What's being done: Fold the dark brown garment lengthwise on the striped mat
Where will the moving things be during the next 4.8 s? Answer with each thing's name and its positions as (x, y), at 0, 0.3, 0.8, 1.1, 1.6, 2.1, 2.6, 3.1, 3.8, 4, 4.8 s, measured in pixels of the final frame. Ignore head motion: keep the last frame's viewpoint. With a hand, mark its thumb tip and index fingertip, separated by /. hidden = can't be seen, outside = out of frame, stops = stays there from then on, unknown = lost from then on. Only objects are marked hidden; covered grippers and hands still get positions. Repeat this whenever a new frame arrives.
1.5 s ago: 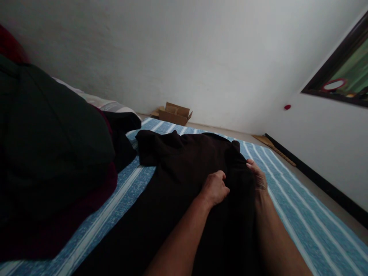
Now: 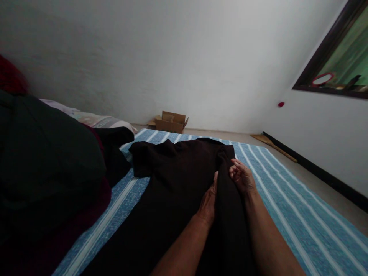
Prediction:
dark brown garment: (194, 198) (192, 197) (193, 196) (194, 196) (191, 196) (192, 198) (192, 198) (194, 198) (210, 195) (210, 195) (197, 195)
right hand: (234, 164)/(233, 161) (234, 162)/(232, 161) (235, 161)/(232, 160) (235, 159)/(234, 159) (229, 164)/(231, 160) (229, 165)/(226, 168) (225, 168)/(221, 171) (231, 181)/(227, 181) (225, 193)/(219, 185) (228, 187)/(223, 186) (234, 174)/(235, 177)

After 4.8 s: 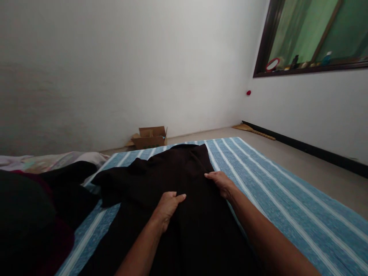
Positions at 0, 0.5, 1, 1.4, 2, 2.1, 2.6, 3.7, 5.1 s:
dark brown garment: (170, 209) (169, 212) (170, 211) (170, 212) (171, 215) (171, 216) (176, 231) (178, 255) (181, 270)
left hand: (189, 195)/(187, 199) (186, 198)/(182, 204) (186, 200)/(177, 203) (188, 202)/(183, 206) (189, 201)/(184, 205) (189, 201)/(186, 203) (189, 211)/(186, 207) (194, 221)/(188, 219) outside
right hand: (204, 176)/(206, 178) (198, 165)/(200, 167) (194, 161)/(197, 162) (195, 158)/(197, 161) (195, 159)/(196, 158) (192, 161)/(193, 159) (226, 208)/(227, 204) (242, 258)/(254, 267) (253, 274)/outside

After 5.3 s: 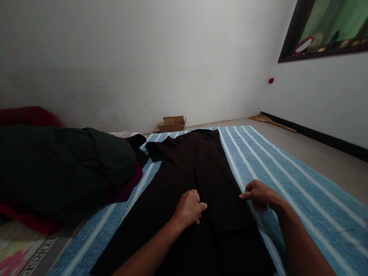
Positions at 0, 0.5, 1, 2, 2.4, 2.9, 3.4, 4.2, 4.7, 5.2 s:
dark brown garment: (194, 188) (193, 183) (191, 176) (190, 170) (192, 173) stops
left hand: (205, 205)/(201, 201) (220, 209)/(209, 188) (212, 171)/(205, 162) (216, 165)/(211, 155) (217, 165)/(212, 156) (217, 165)/(211, 156) (218, 165)/(212, 156) (216, 165)/(211, 156) (215, 166)/(210, 155) (213, 166)/(210, 154)
right hand: (238, 195)/(248, 198) (227, 198)/(230, 199) (215, 184)/(217, 187) (210, 159)/(212, 158) (204, 136)/(207, 137) (208, 138)/(210, 139) (201, 140)/(203, 141) (199, 147)/(203, 144) (197, 149)/(202, 147) (196, 148)/(203, 145)

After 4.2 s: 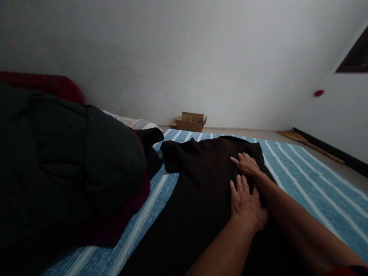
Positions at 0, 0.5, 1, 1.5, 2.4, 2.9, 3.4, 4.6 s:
dark brown garment: (220, 201) (219, 200) (219, 201) (219, 199) (215, 194) (215, 194) (215, 195) (221, 207)
left hand: (271, 205)/(256, 182) (268, 205)/(256, 181) (266, 206)/(257, 181) (234, 174)/(235, 170) (220, 151)/(219, 147) (224, 150)/(219, 145) (222, 147)/(213, 143) (172, 212)/(165, 208)

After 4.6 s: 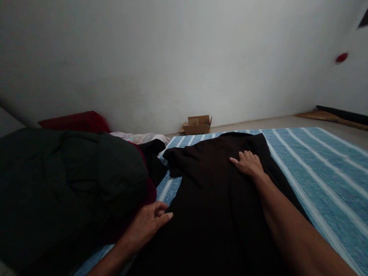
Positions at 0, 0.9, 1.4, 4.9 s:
dark brown garment: (224, 205) (216, 233) (230, 275) (230, 208)
left hand: (173, 214)/(171, 211) outside outside outside
right hand: (231, 159)/(239, 157) (224, 168)/(231, 164) (199, 239)/(208, 209) (258, 134)/(255, 136)

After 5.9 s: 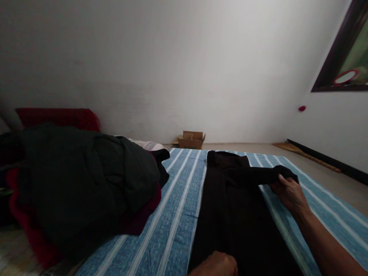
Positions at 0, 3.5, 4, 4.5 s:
right hand: (277, 175)/(279, 177) (213, 157)/(211, 156) (204, 170)/(207, 168) (204, 165)/(209, 161)

